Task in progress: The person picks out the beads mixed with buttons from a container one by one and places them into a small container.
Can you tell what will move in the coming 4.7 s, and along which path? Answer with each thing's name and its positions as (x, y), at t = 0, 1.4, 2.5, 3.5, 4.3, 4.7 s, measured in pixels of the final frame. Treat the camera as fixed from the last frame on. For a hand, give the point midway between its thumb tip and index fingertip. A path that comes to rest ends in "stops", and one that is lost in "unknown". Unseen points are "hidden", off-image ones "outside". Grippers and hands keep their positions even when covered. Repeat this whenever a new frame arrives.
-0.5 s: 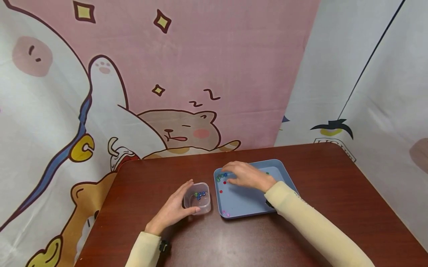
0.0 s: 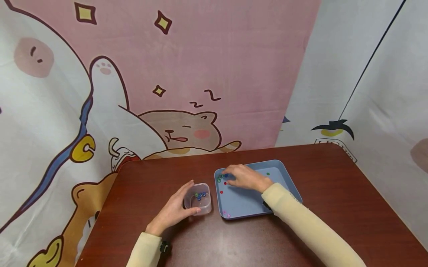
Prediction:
blue glass bead: (226, 176) (226, 177) (227, 177) (226, 171) (217, 179) (212, 185)
right hand: (229, 179) (230, 180) (232, 181) (230, 172) (221, 181) (216, 187)

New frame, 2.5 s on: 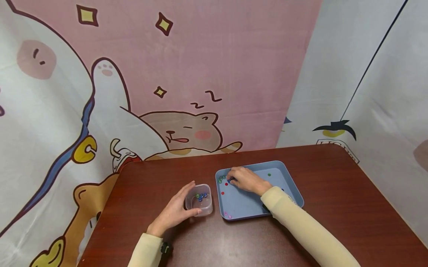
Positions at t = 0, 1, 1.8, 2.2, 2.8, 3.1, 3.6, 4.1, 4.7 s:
blue glass bead: (228, 178) (227, 172) (218, 180) (213, 186) (204, 195) (203, 196) stops
right hand: (233, 182) (231, 173) (222, 182) (217, 188) (208, 197) (206, 198) (207, 198) (207, 198) (212, 194)

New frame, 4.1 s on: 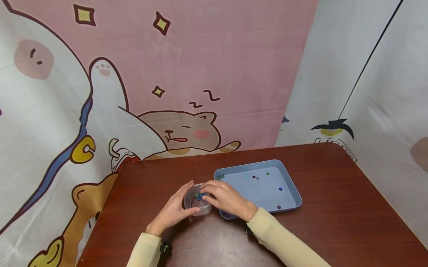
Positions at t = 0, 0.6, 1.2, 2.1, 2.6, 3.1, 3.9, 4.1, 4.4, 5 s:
right hand: (205, 197) (210, 193) (223, 184) (234, 171) (232, 175) (228, 178) (226, 181) stops

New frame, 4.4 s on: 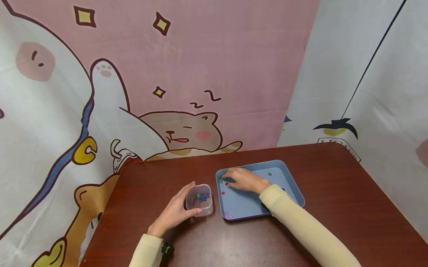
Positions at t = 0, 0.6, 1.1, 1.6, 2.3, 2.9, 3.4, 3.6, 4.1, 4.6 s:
clear greenish glass bead: (225, 178) (226, 181) (227, 182) (226, 179) (225, 175) (224, 177) (222, 181) (219, 184) (211, 191) (205, 197)
right hand: (229, 183) (231, 183) (231, 183) (230, 181) (230, 176) (229, 179) (226, 183) (224, 186) (215, 193) (208, 198)

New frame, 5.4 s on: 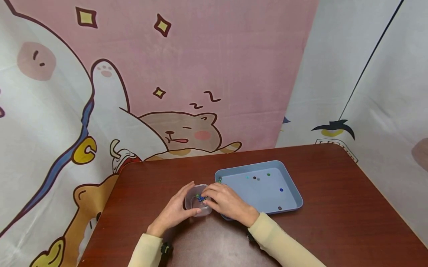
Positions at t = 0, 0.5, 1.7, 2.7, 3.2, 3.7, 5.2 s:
right hand: (207, 201) (212, 194) (229, 182) (224, 185) (224, 184) (226, 184) (227, 180)

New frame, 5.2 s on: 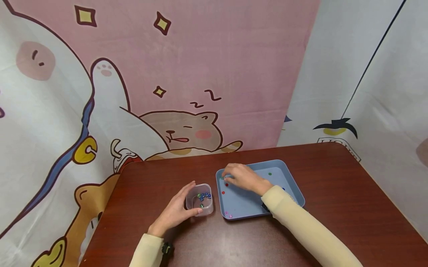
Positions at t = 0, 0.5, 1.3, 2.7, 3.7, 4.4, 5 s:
green glass bead: (223, 177) (224, 172) (220, 176) (206, 195) (206, 200) hidden hidden
right hand: (228, 179) (229, 174) (224, 178) (210, 197) (210, 199) (226, 188) (242, 178)

